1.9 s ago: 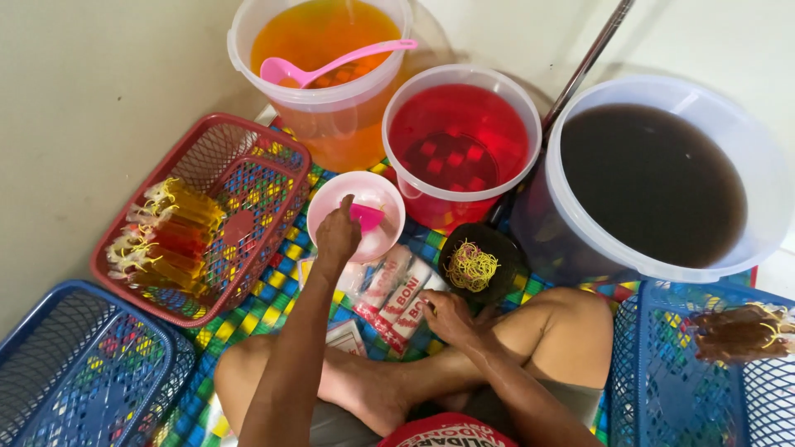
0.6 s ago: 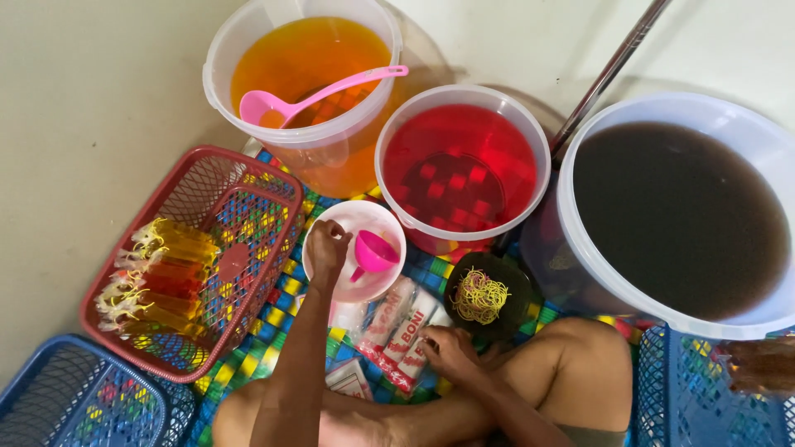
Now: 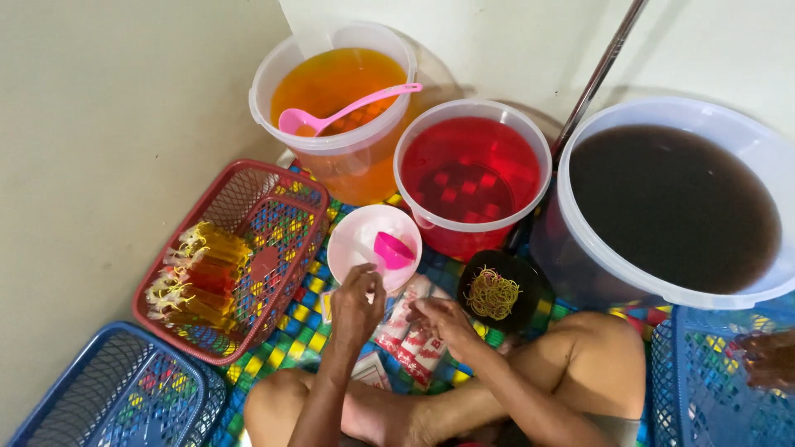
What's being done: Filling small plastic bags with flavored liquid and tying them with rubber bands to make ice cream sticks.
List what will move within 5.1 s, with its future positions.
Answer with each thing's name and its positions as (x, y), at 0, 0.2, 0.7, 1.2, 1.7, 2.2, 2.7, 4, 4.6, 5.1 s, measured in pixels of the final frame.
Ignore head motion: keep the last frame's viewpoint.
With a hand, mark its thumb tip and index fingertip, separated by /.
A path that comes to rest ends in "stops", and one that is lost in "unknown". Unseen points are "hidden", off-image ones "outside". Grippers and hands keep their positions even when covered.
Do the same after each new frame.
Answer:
pink plastic funnel: (394, 252) (394, 252) (394, 252) (394, 252) (394, 252) (394, 252) (394, 252) (394, 252) (374, 252) (358, 297)
narrow clear plastic bag: (369, 257) (398, 318) (373, 342) (365, 338) (364, 352) (411, 365) (400, 379) (390, 352) (323, 377) (327, 363)
left hand: (377, 280)/(379, 279) (411, 344)/(411, 336) (348, 342)/(360, 323) (322, 317)/(324, 315) (311, 342)/(293, 327) (423, 382)/(426, 343) (408, 355)/(400, 333) (389, 359)/(382, 343) (319, 373)/(315, 363) (325, 355)/(318, 344)
right hand: (422, 304)/(411, 307) (396, 296)/(390, 292) (391, 336)/(384, 332) (406, 354)/(402, 352) (414, 356)/(413, 354) (428, 366)/(426, 357) (424, 348)/(420, 348) (410, 335)/(409, 320) (384, 266)/(389, 261) (397, 334)/(391, 318)

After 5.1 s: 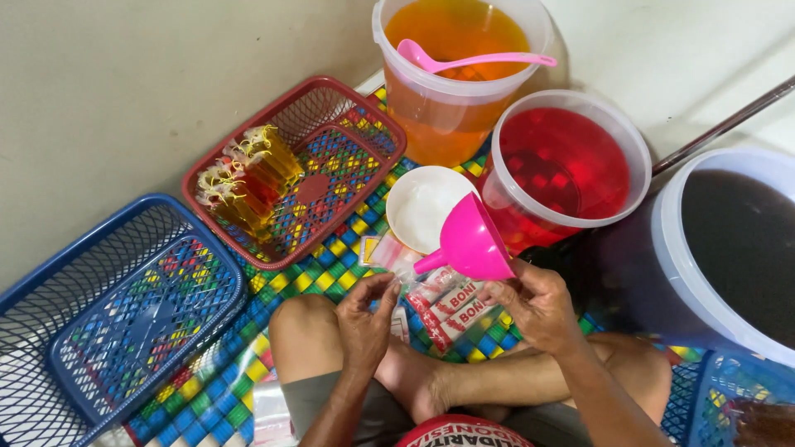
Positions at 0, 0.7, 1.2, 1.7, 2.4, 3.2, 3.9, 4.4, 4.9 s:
pink plastic funnel: (470, 242) (485, 275) (487, 278) (488, 282) (396, 263) (391, 157) outside outside outside
pink plastic ladle: (468, 61) (468, 61) (468, 61) (468, 61) (469, 76) (494, 69) (534, 34) (553, 5) outside
narrow clear plastic bag: (399, 298) (421, 319) (419, 319) (423, 321) (401, 315) (387, 231) (451, 1) (453, 44) (451, 56)
left hand: (399, 290)/(393, 278) (428, 307)/(425, 285) (443, 308)/(439, 287) (446, 322)/(446, 307) (399, 296)/(388, 285) (403, 207)/(401, 197) outside (459, 10)/outside (455, 21)/(459, 2)
right hand: (489, 290)/(484, 273) (488, 325)/(490, 308) (488, 329)/(496, 313) (489, 332)/(493, 318) (551, 75)/(563, 57) (535, 57)/(538, 58) outside outside outside

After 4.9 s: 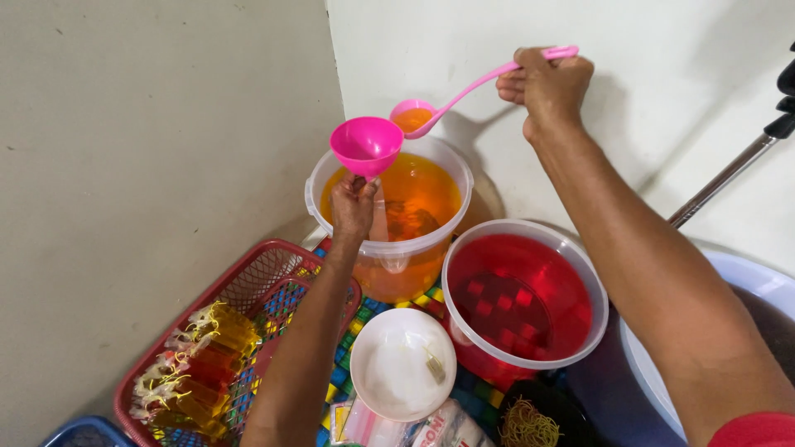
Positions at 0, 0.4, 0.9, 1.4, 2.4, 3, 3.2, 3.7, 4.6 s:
pink plastic funnel: (366, 147) (374, 146) (372, 138) (373, 134) (373, 133) (374, 131) (374, 131) (374, 131) (361, 128)
pink plastic ladle: (472, 87) (460, 48) (454, 44) (451, 40) (450, 40) (447, 39) (448, 38) (445, 38) (470, 146)
narrow clear plastic bag: (378, 214) (379, 213) (378, 198) (379, 197) (381, 195) stops
left hand: (375, 185)/(374, 170) (378, 186)/(379, 174) (379, 178)/(378, 167) (380, 175)/(383, 166) (380, 174)/(384, 166) (380, 173)/(384, 164) (381, 173)/(384, 164) (381, 172)/(385, 164) (374, 169)/(376, 155)
right hand: (519, 55)/(518, 60) (517, 7)/(511, 16) outside/(511, 4) outside/(507, 0) outside/(502, 2) outside/(496, 6) outside/(500, 8) outside/(498, 11) (521, 130)/(532, 136)

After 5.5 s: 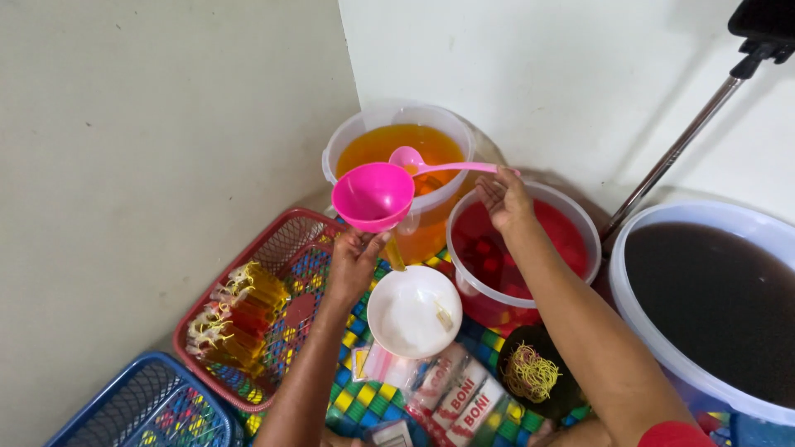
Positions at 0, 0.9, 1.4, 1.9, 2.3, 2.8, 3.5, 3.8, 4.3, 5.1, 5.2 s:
pink plastic funnel: (373, 197) (391, 297) (398, 303) (421, 295) (414, 311) (421, 302) stops
pink plastic ladle: (441, 166) (416, 174) stops
narrow clear plastic bag: (394, 251) (387, 339) (390, 347) (384, 349) (379, 346) (406, 338) (446, 347) (450, 358) (458, 394) (466, 431) (469, 429)
left hand: (389, 235)/(393, 224) (395, 323)/(395, 310) (397, 331)/(395, 323) (390, 329)/(392, 326) (387, 328)/(390, 325) (403, 327)/(408, 322) (443, 335)/(448, 328) (441, 344)/(451, 333) (456, 384)/(466, 386) (457, 408)/(465, 411) (457, 410)/(464, 413)
right hand: (503, 164)/(501, 175) (402, 331)/(402, 318) (405, 338)/(407, 328) (426, 315)/(438, 307) (425, 325)/(428, 315) (414, 332)/(407, 322) (449, 351)/(449, 346) (452, 352)/(456, 356) (465, 368)/(462, 369) (473, 427)/(470, 425) (473, 428)/(469, 427)

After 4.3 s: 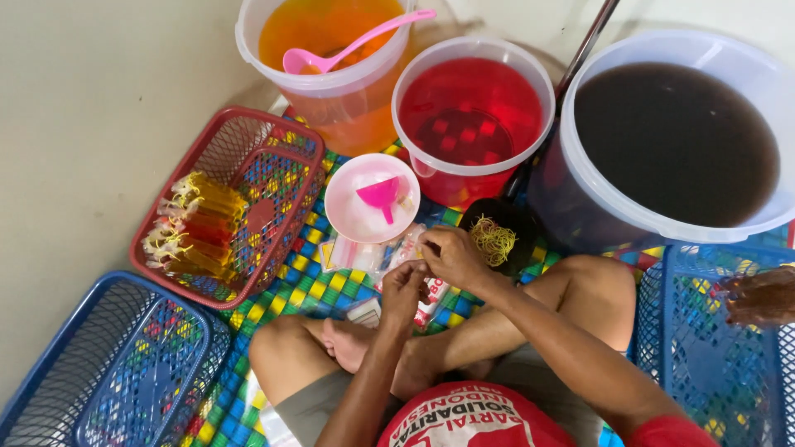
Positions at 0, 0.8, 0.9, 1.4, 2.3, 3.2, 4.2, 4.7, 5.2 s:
narrow clear plastic bag: (420, 273) (430, 305) (433, 302) (434, 310) (454, 288) (458, 284) (454, 292) (456, 289) (458, 285)
green rubber band: hidden hidden hidden hidden hidden hidden (497, 249) (461, 239) (449, 251)
left hand: (419, 266)/(428, 267) (424, 289)/(432, 291) (424, 291)/(431, 292) (423, 296)/(427, 301) (439, 293)/(440, 300) (452, 288)/(448, 296) (446, 299)/(447, 301) (445, 297)/(448, 297) (448, 290)/(449, 288)
right hand: (423, 247)/(420, 248) (430, 295)/(428, 295) (431, 297)/(428, 297) (432, 301)/(430, 301) (483, 253)/(480, 250) (489, 248)/(485, 243) (496, 247)/(494, 236) (472, 242)/(466, 238) (456, 258)/(450, 252)

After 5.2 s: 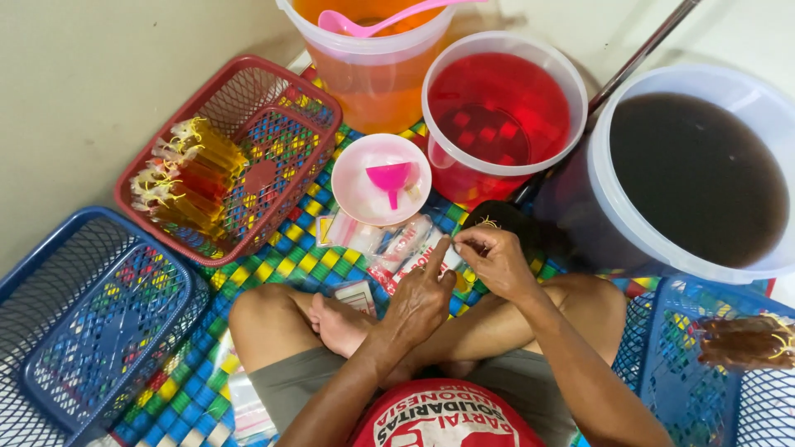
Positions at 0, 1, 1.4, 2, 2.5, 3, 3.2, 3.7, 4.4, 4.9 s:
narrow clear plastic bag: (457, 276) (458, 269) (456, 270) (445, 271) (432, 273) (531, 325) (461, 270) (469, 320) (480, 265) (469, 226)
green rubber band: (453, 241) (455, 239) (454, 244) (460, 263) (469, 219) (485, 226) (491, 228) (492, 238) (484, 256) (482, 239)
left hand: (446, 279)/(447, 277) (450, 267)/(449, 264) (450, 264)/(449, 260) (420, 224)/(417, 228) (417, 263)/(421, 260) (478, 297)/(483, 288) (448, 250)/(448, 248) (464, 267)/(464, 265) (460, 270)/(459, 272) (449, 226)/(448, 230)
right hand: (459, 249)/(453, 242) (454, 247)/(448, 239) (458, 249)/(453, 242) (472, 282)/(469, 286) (489, 201)/(486, 212) (468, 243)/(466, 257) (525, 228)/(516, 224) (507, 220)/(498, 226) (497, 247)/(493, 257) (499, 261)/(492, 266)

